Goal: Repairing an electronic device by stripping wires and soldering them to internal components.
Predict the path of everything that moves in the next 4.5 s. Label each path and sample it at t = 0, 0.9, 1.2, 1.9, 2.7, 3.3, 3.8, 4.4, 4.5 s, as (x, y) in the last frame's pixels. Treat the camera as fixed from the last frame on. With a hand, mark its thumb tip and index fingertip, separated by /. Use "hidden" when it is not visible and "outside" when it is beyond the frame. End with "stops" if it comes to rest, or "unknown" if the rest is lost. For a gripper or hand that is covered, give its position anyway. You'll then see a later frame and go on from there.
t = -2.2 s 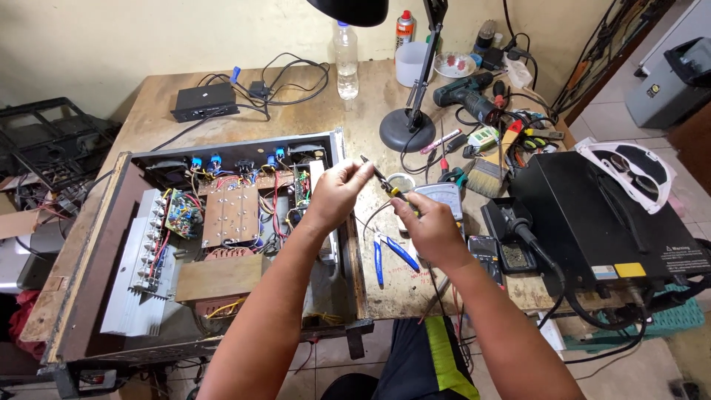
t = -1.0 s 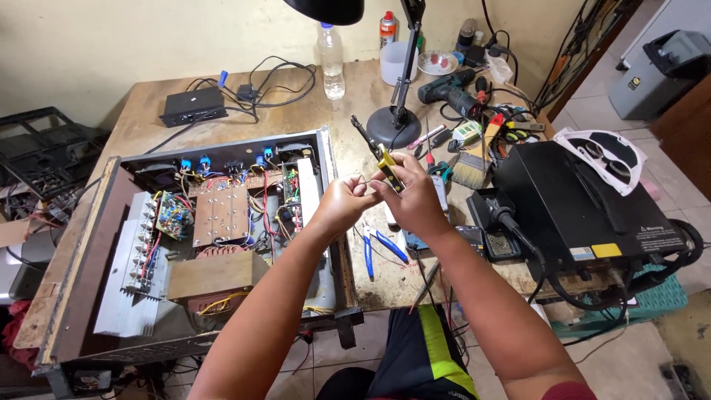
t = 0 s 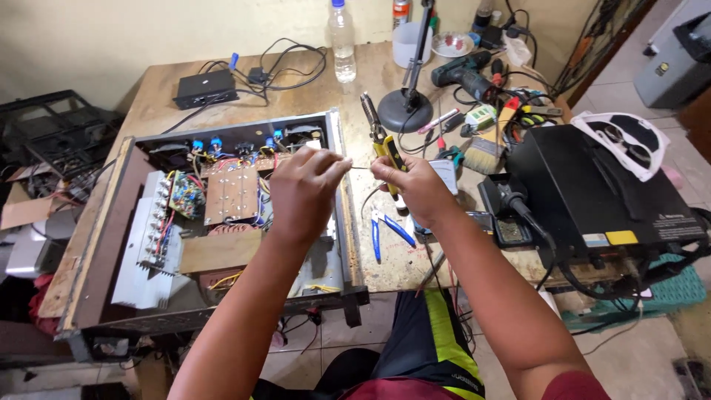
yellow and black wire stripper: (382, 142) (369, 163) (371, 149) stops
thin length of wire: (361, 168) (187, 251) (158, 342) (274, 348) outside (384, 383) (354, 271) (313, 227) (310, 231)
left hand: (339, 163)/(346, 165) (190, 261)/(184, 259) (157, 356)/(152, 351) (266, 353)/(272, 353) outside (370, 386)/(369, 385) (355, 261)/(353, 269) (304, 173)/(307, 185) (308, 176)/(310, 186)
right hand: (374, 164)/(375, 165) (358, 133)/(359, 133) (316, 346)/(317, 351) (278, 341)/(281, 338) (255, 359)/(254, 379) (429, 124)/(396, 136) (354, 276)/(372, 295) (398, 102)/(412, 89) (402, 106)/(426, 82)

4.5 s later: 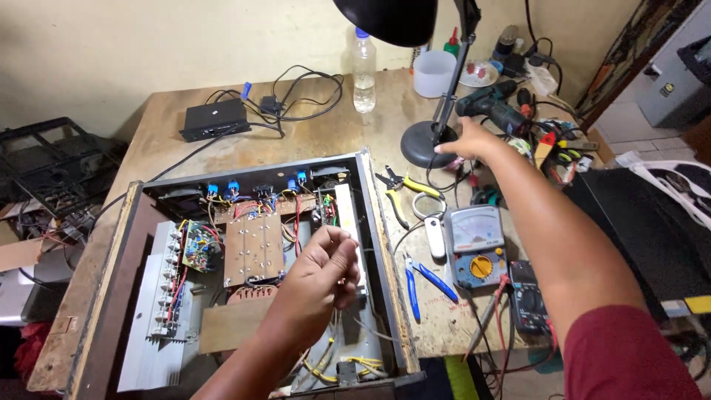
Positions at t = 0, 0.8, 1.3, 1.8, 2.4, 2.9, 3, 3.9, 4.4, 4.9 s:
yellow and black wire stripper: (398, 186) (398, 186) (398, 186) (398, 186) (411, 182) (439, 151) (432, 152) (439, 154) stops
thin length of wire: (358, 313) (357, 319) (350, 298) (357, 298) (359, 304) (349, 319) (346, 315) (357, 318) (362, 323) (381, 256)
black desk lamp: (438, 128) (395, 134) (398, 123) (400, 138) (399, 135) (399, 135) (399, 135) (399, 162) stops
left hand: (352, 245)/(354, 256) (358, 254)/(357, 261) (341, 232)/(340, 240) (346, 234)/(346, 241) (352, 241)/(353, 246) (362, 254)/(362, 261) (361, 254)/(362, 260) (365, 250)/(367, 254) (373, 253)/(374, 254) (378, 258)/(377, 260)
right hand: (436, 146)/(459, 118) (383, 145)/(391, 136) (392, 149)/(397, 134) (398, 162)/(405, 143) (418, 176)/(420, 170) (446, 159)/(455, 153) (440, 144)/(449, 135) (395, 175)/(406, 156) (421, 213)/(412, 198) (390, 252)/(389, 241)

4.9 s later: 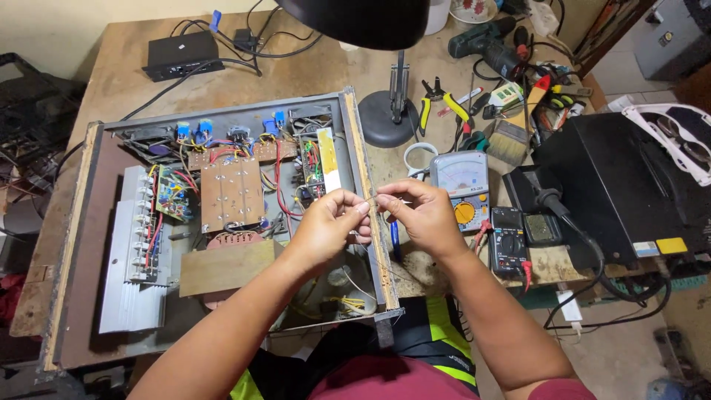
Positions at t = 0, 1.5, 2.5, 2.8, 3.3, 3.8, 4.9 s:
thin length of wire: (370, 202) (381, 223) (378, 223) (378, 238) (376, 231) (382, 230) (377, 223)
left hand: (367, 204)/(366, 207) (373, 222)/(376, 214) (376, 231)/(375, 230) (375, 234)/(372, 233) (368, 235)/(364, 232) (374, 241)/(369, 240) (367, 232)/(370, 231)
right hand: (380, 197)/(379, 186) (394, 233)/(391, 227) (380, 219)/(380, 213) (399, 232)/(398, 222) (417, 260)/(411, 253) (494, 250)/(497, 241) (385, 221)/(385, 219)

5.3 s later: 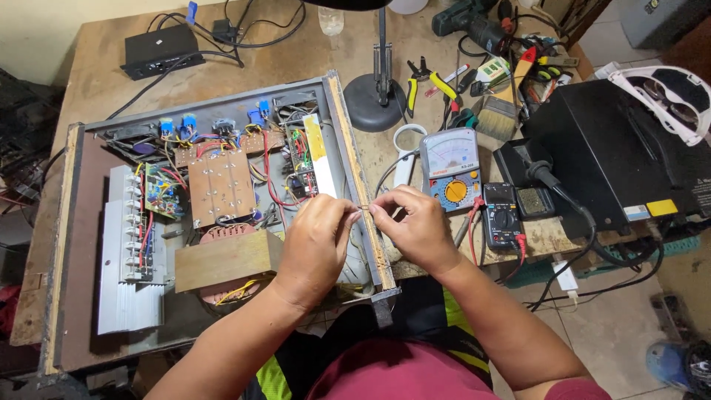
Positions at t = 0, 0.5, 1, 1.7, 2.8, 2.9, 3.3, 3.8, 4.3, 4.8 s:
soldering iron: (554, 187) (554, 187) (554, 187) (573, 199) (447, 216) stops
right hand: (371, 206)/(373, 206) (371, 206)/(368, 206) (474, 212)/(487, 195) (606, 225)/(604, 213) (477, 217)/(465, 210) (476, 218)/(465, 210) (472, 220)/(463, 212) stops

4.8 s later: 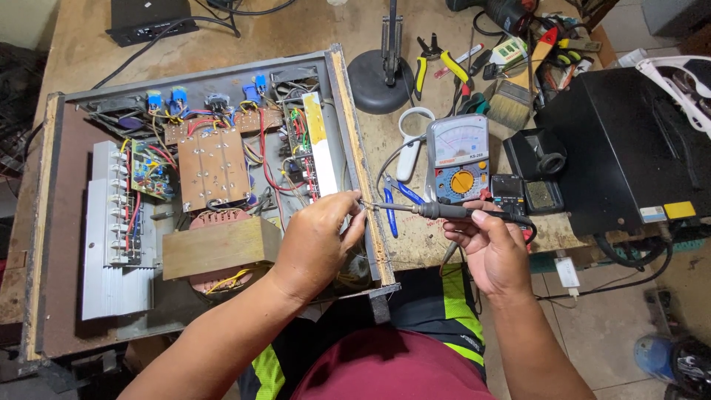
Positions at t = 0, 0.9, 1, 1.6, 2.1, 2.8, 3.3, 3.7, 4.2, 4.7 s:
thin length of wire: (366, 202) (366, 202) (366, 203) (365, 204) (366, 204) (365, 205) (367, 210) (362, 204) (382, 205) (387, 211)
soldering iron: (448, 211) (448, 211) (448, 212) (447, 212) (448, 212) (484, 207) (495, 209) (489, 214) (498, 230) (483, 241)
left hand: (362, 211)/(358, 216) (363, 211)/(359, 213) (363, 211)/(359, 213) (364, 212)/(359, 216) (367, 212)/(361, 215) (357, 217)/(358, 211) (361, 219)/(364, 212) (352, 209)/(356, 208) (371, 210)/(373, 204) (378, 215)/(371, 211)
right hand: (476, 216)/(467, 205) (477, 215)/(467, 205) (477, 216)/(467, 205) (476, 216)/(466, 206) (477, 216)/(467, 206) (517, 217)/(507, 205) (528, 222)/(518, 209) (525, 226)/(515, 214) (534, 242)/(524, 229) (517, 256)/(508, 246)

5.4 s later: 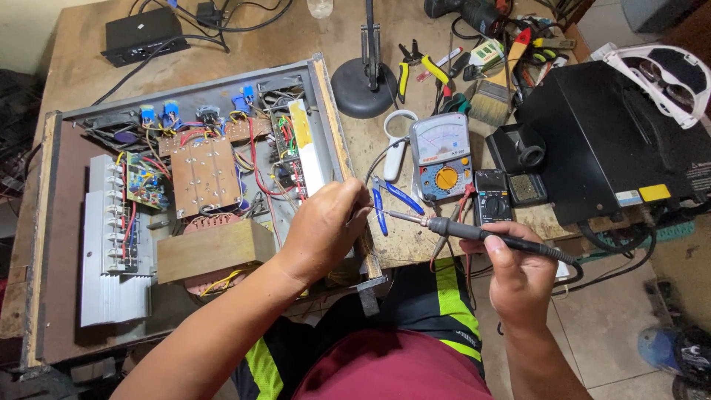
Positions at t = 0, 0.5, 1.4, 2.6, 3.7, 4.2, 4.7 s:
thin length of wire: (372, 208) (371, 207) (47, 130) (159, 135) (205, 122) stops
soldering iron: (458, 229) (459, 228) (514, 155) (415, 98) (228, 51) (220, 62) (221, 63)
left hand: (365, 211)/(358, 207) (365, 210)/(357, 206) (23, 142)/(18, 132) (150, 166)/(157, 163) (197, 126)/(192, 123) (202, 126)/(194, 125) (202, 127)/(194, 123)
right hand: (491, 240)/(483, 231) (494, 240)/(487, 231) (569, 189)/(557, 159) (453, 158)/(449, 97) (221, 31)/(238, 46) (211, 47)/(232, 76) (207, 50)/(232, 81)

